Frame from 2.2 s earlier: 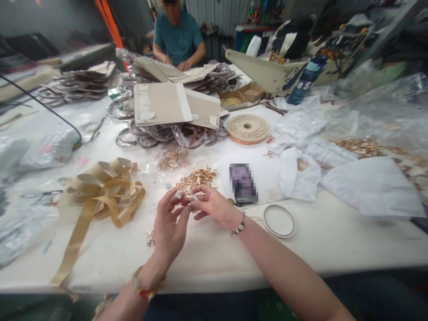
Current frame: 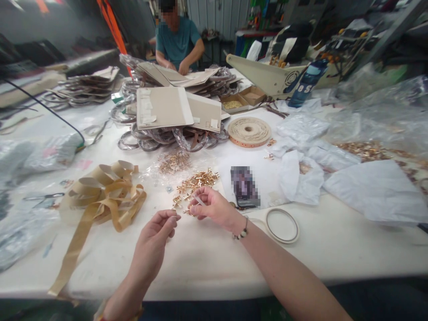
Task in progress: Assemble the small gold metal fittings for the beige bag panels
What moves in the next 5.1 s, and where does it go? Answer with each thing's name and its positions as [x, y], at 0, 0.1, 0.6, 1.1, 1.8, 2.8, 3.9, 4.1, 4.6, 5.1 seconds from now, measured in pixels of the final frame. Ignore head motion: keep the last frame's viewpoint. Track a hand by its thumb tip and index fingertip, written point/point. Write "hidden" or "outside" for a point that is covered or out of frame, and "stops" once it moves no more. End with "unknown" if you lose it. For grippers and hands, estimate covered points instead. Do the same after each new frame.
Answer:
left hand: [177, 215]/[174, 214] [176, 215]/[174, 217] [175, 214]/[173, 208] [179, 214]/[173, 206] [182, 214]/[174, 203] [182, 216]/[175, 204] [176, 218]/[177, 217] [179, 218]/[183, 217] [186, 220]/[189, 214] [185, 217]/[186, 218]
right hand: [186, 212]/[195, 198] [186, 212]/[194, 198] [186, 213]/[194, 198] [186, 213]/[194, 198] [186, 213]/[192, 199] [186, 214]/[193, 201] [188, 211]/[195, 198] [187, 211]/[194, 197] [184, 213]/[191, 200] [184, 224]/[189, 202]

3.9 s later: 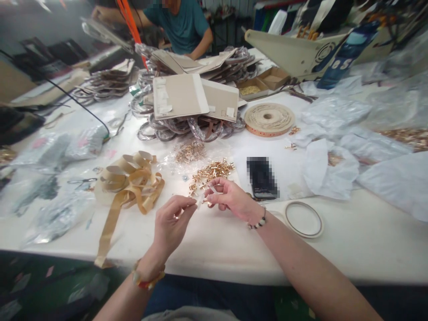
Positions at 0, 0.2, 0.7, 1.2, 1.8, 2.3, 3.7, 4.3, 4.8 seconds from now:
small white tape strip: [213, 189] [214, 190] [214, 192] [211, 196] [212, 198] [212, 197] [212, 197] [213, 193] [215, 194]
left hand: [194, 205]/[195, 204] [197, 205]/[200, 204] [203, 207]/[206, 202] [202, 205]/[203, 206] [204, 210]/[203, 213] [199, 211]/[207, 208] [199, 208]/[207, 204] [195, 203]/[196, 203] [197, 204]/[197, 202]
right hand: [205, 199]/[212, 187] [204, 198]/[211, 186] [202, 200]/[208, 189] [202, 211]/[205, 191] [202, 216]/[205, 194] [200, 210]/[206, 194] [202, 210]/[206, 193] [203, 208]/[207, 190] [202, 208]/[206, 189]

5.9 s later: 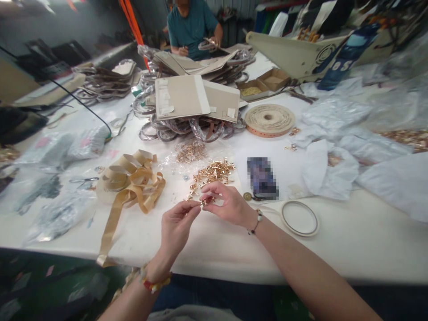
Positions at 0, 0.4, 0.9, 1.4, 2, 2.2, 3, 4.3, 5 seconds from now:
small white tape strip: [207, 195] [207, 198] [214, 197] [205, 192] [204, 200] [203, 199] [208, 200] [213, 192] [214, 188]
small gold metal fitting: [203, 204] [202, 205] [202, 202] [189, 193] [189, 208] [189, 206] hidden hidden hidden
left hand: [200, 207]/[199, 205] [199, 206]/[200, 207] [198, 206]/[200, 204] [187, 181]/[193, 184] [202, 199]/[203, 201] [201, 200]/[199, 191] [200, 208]/[205, 211] [182, 219]/[190, 208] [209, 200]/[194, 184]
right hand: [202, 207]/[201, 193] [201, 209]/[200, 198] [201, 207]/[204, 190] [210, 195]/[200, 189] [207, 201]/[204, 203] [207, 200]/[207, 206] [206, 198]/[210, 203] [208, 197]/[207, 191] [205, 199]/[207, 189]

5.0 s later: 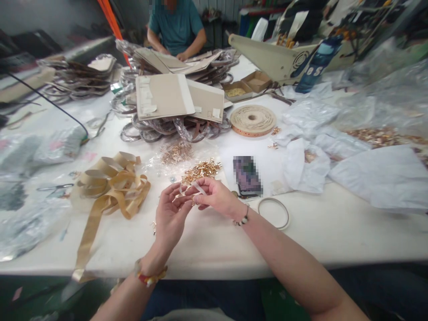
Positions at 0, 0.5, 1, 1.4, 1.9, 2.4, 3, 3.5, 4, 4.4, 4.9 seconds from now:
small gold metal fitting: [193, 201] [188, 199] [187, 203] [188, 203] [187, 203] [187, 206] [187, 207] [187, 208] stops
left hand: [194, 200]/[178, 185] [192, 201]/[177, 188] [175, 199]/[173, 197] [176, 201]/[177, 201] [178, 203]/[178, 198] [177, 205]/[174, 197] [177, 205]/[173, 196] [186, 206]/[180, 193] stops
right hand: [190, 200]/[192, 190] [188, 200]/[194, 190] [188, 203]/[193, 190] [187, 205]/[194, 190] [187, 204]/[193, 190] [188, 207]/[193, 190] [188, 209]/[193, 190] [188, 209]/[192, 191] [188, 210]/[192, 192] stops

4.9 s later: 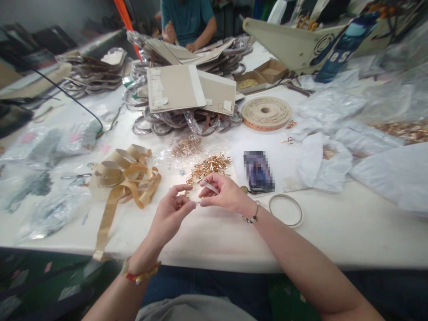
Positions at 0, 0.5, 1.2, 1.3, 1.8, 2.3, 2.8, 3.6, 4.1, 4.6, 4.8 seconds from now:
left hand: [197, 200]/[191, 189] [187, 200]/[191, 195] [196, 202]/[199, 201] [196, 202]/[200, 201] [199, 202]/[200, 199] [199, 200]/[197, 199] [198, 200]/[199, 201] [199, 202]/[201, 200] [199, 201]/[201, 199] [197, 200]/[199, 198] [196, 199]/[197, 195]
right hand: [199, 205]/[203, 186] [199, 199]/[204, 185] [198, 197]/[203, 185] [198, 198]/[203, 185] [197, 196]/[203, 186] [197, 206]/[201, 189] [197, 203]/[202, 187] [198, 201]/[203, 185] stops

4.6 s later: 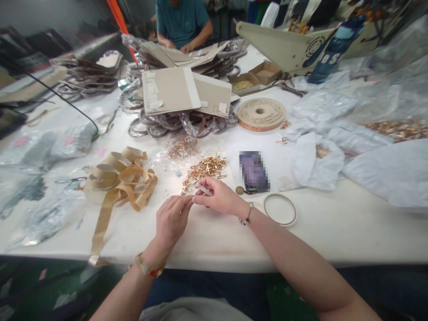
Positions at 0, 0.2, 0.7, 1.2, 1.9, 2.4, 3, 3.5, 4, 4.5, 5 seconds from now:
small white tape strip: [205, 190] [205, 188] [206, 187] [207, 188] [206, 187] [205, 189] [197, 189] [194, 193] [196, 194] [195, 195] [196, 197]
small gold metal fitting: [193, 201] [194, 200] [194, 198] [194, 200] [193, 197] [195, 197] [182, 190] hidden hidden hidden hidden
left hand: [193, 201]/[195, 199] [192, 201]/[193, 197] [189, 200]/[188, 198] [189, 200]/[192, 200] [188, 197]/[190, 193] [193, 199]/[194, 197] [179, 178]/[181, 187] [195, 196]/[193, 188] [192, 197]/[189, 190] [192, 199]/[196, 191] [191, 202]/[195, 202]
right hand: [191, 200]/[197, 189] [194, 201]/[197, 188] [195, 199]/[199, 186] [192, 201]/[198, 187] [194, 202]/[199, 186] [194, 204]/[198, 187] [201, 194]/[193, 192] [196, 197]/[185, 190] [197, 199]/[192, 195] [200, 197]/[199, 202] [200, 197]/[200, 204]

